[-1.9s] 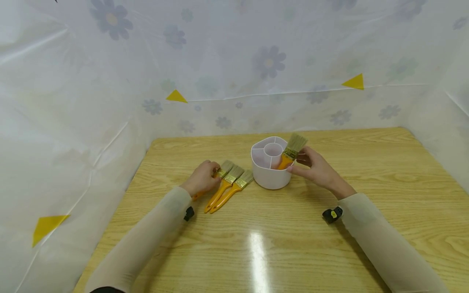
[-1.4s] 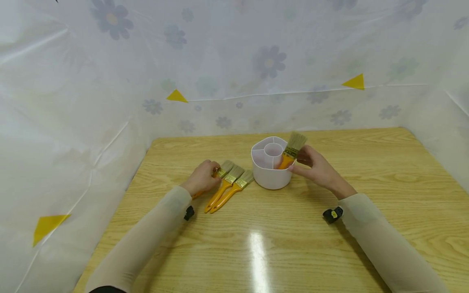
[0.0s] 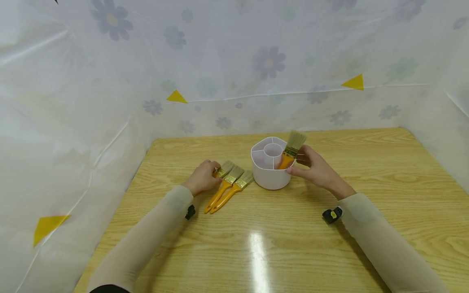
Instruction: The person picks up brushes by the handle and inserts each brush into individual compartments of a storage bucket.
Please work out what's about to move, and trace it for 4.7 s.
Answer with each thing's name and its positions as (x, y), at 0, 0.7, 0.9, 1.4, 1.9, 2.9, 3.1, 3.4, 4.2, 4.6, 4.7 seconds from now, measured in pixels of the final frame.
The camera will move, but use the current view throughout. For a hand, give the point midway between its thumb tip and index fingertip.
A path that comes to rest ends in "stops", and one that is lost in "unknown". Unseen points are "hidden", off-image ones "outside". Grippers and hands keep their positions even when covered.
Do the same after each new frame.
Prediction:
orange-handled paintbrush: (218, 173) (218, 174) (218, 174) (218, 174) (217, 173) (216, 171) (215, 170) (214, 167) (219, 163) (222, 162) (223, 161)
left hand: (223, 174) (223, 174) (223, 174) (223, 173) (222, 173) (221, 171) (220, 169) (220, 167) (226, 161) (229, 161) (230, 161)

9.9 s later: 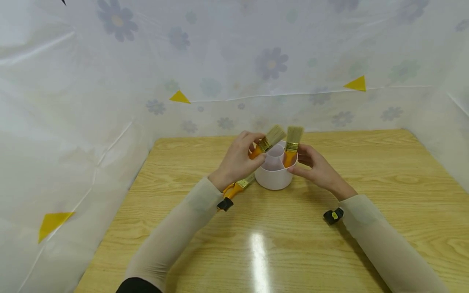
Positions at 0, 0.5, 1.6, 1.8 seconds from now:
orange-handled paintbrush: (259, 149) (263, 147) (270, 145) (271, 144)
left hand: (267, 146) (270, 145) (279, 140) (280, 141)

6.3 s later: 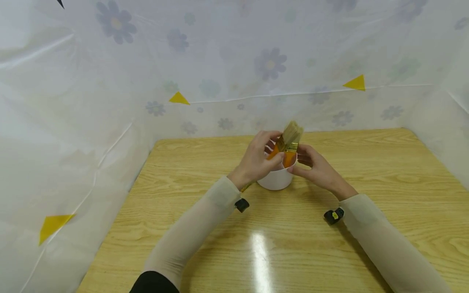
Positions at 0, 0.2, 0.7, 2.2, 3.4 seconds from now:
orange-handled paintbrush: (277, 148) (276, 149) (275, 152) (273, 159) (275, 163)
orange-handled paintbrush: (291, 151) (291, 151) (291, 152) (292, 151) (294, 143)
left hand: (285, 144) (285, 145) (284, 147) (283, 154) (284, 161)

